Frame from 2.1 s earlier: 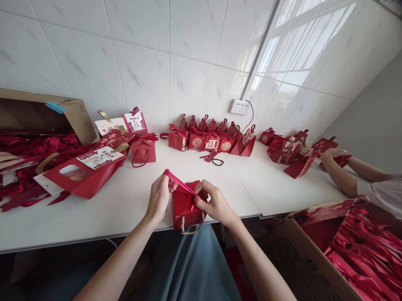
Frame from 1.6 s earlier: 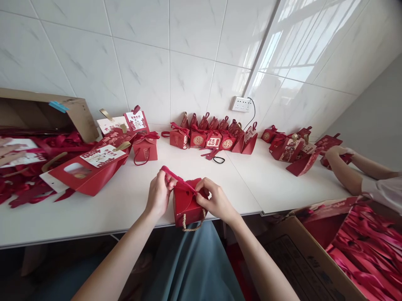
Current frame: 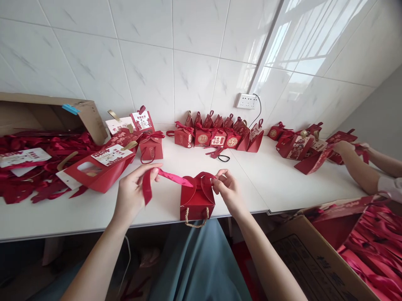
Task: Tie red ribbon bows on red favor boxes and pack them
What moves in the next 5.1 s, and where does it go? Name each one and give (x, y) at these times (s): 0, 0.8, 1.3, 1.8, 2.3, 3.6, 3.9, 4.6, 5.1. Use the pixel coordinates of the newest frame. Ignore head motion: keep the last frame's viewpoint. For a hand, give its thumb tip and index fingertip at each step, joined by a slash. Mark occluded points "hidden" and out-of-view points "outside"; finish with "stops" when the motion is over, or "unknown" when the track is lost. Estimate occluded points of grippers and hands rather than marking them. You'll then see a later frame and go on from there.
red satin ribbon: (176, 179) (203, 185) (202, 187) (195, 188) (194, 188) (193, 185) stops
left hand: (158, 172)/(161, 168) (163, 186)/(162, 187) (174, 194)/(175, 200) (172, 192)/(169, 199) (167, 184)/(160, 196) (167, 178)/(155, 189) (167, 179)/(155, 189) (168, 174)/(158, 184) (167, 179)/(156, 188)
right hand: (213, 180)/(217, 178) (271, 179)/(273, 179) (221, 182)/(220, 182) (207, 189)/(212, 195) (206, 189)/(211, 193) (203, 182)/(210, 194) (208, 179)/(211, 188) (213, 188)/(217, 186) (227, 180)/(227, 182)

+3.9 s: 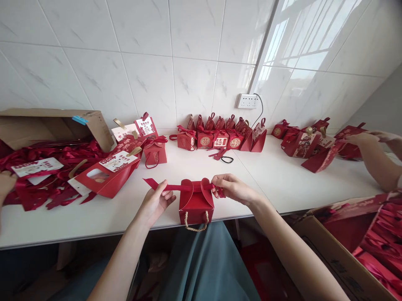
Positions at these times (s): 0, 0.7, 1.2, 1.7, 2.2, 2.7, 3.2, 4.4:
red satin ribbon: (197, 187) (196, 186) (198, 186) (205, 185) (209, 185) (196, 186) stops
left hand: (171, 182)/(160, 193) (172, 178)/(162, 187) (171, 182)/(161, 192) (166, 178)/(157, 192) (155, 176)/(154, 180) (153, 169)/(155, 174) (156, 172)/(157, 168) (151, 171)/(151, 173)
right hand: (211, 181)/(214, 190) (216, 190)/(221, 188) (230, 181)/(231, 183) (248, 177)/(251, 184) (277, 170)/(276, 173) (238, 178)/(227, 195) (211, 179)/(214, 187) (230, 167)/(232, 170)

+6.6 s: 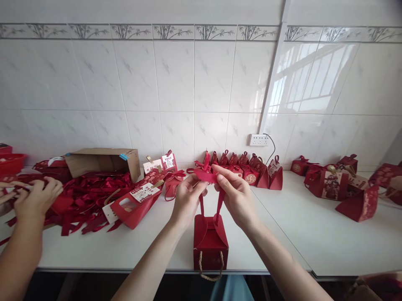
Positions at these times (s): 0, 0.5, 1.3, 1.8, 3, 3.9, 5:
red satin ribbon: (207, 176) (211, 172) (210, 179) (213, 187) (210, 206) (211, 225) (211, 232)
left hand: (209, 179)/(208, 180) (216, 177)/(216, 180) (209, 171)/(204, 177) (217, 182)/(211, 185) (173, 196)/(170, 202) (186, 220)/(185, 220) (192, 231)/(187, 235)
right hand: (217, 175)/(213, 167) (210, 177)/(214, 171) (212, 190)/(214, 190) (213, 194)/(217, 187) (249, 197)/(252, 196) (249, 232)/(248, 232) (226, 230)/(234, 242)

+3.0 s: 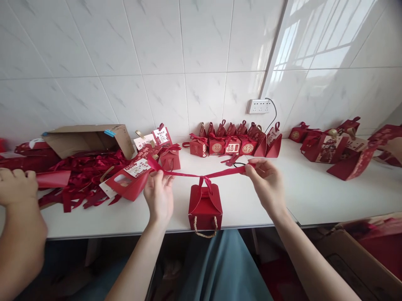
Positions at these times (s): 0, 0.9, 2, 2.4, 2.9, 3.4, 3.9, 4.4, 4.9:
red satin ribbon: (203, 176) (206, 194) (206, 200) (206, 200) (206, 200) (205, 199) (202, 194) (203, 194) (206, 194)
left hand: (164, 169)/(161, 176) (181, 191)/(180, 191) (188, 200)/(183, 204) (186, 198)/(178, 206) (187, 203)/(180, 211) (185, 204)/(187, 206) (193, 193)/(199, 199) (208, 182)/(208, 185) (203, 197)/(204, 199)
right hand: (245, 165)/(248, 164) (242, 197)/(242, 197) (220, 197)/(228, 206) (222, 199)/(231, 208) (222, 197)/(225, 206) (207, 188)/(206, 195) (208, 193)/(206, 191) (206, 195)/(213, 190) (212, 194)/(215, 192)

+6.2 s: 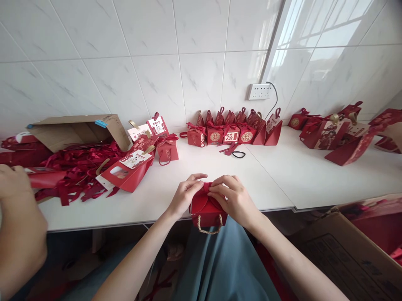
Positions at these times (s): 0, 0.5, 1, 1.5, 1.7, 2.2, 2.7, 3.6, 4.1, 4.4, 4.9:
red satin ribbon: (206, 189) (206, 190) (208, 191) (206, 191) (206, 191) (207, 193) (202, 191) (217, 190) (214, 186) (211, 191) (211, 190)
left hand: (202, 181)/(206, 193) (199, 188)/(199, 193) (194, 195)/(194, 200) (194, 193)/(192, 201) (192, 192)/(190, 202) (190, 195)/(190, 203) (195, 191)/(190, 203) (208, 193)/(211, 195) (207, 194)/(213, 192) (208, 200)/(213, 191) (207, 199)/(214, 193)
right hand: (211, 190)/(208, 192) (222, 192)/(212, 192) (228, 192)/(224, 195) (214, 188)/(226, 201) (218, 187)/(226, 200) (225, 187)/(233, 200) (211, 193)/(209, 191) (222, 175)/(227, 184) (196, 171)/(202, 175) (189, 189)/(191, 191) (192, 178)/(193, 183)

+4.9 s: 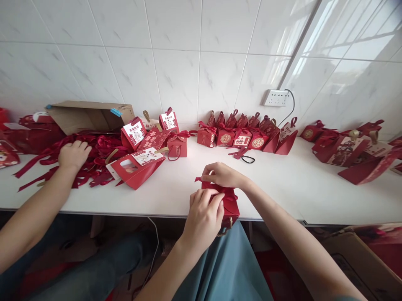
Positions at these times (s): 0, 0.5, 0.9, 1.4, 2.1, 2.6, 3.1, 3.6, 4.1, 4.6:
left hand: (218, 201)/(225, 195) (207, 195)/(205, 190) (212, 198)/(202, 211) (211, 195)/(201, 208) (207, 193)/(199, 205) (207, 192)/(198, 203) (224, 193)/(226, 195) (221, 192)/(226, 187) (218, 195)/(222, 186) (199, 186)/(200, 183)
right hand: (202, 177)/(203, 182) (230, 183)/(234, 189) (234, 196)/(230, 197) (240, 200)/(229, 196) (241, 191)/(242, 194) (246, 188)/(248, 192) (236, 175)/(236, 173) (230, 170)/(235, 178) (236, 190)/(245, 205) (240, 194)/(246, 209)

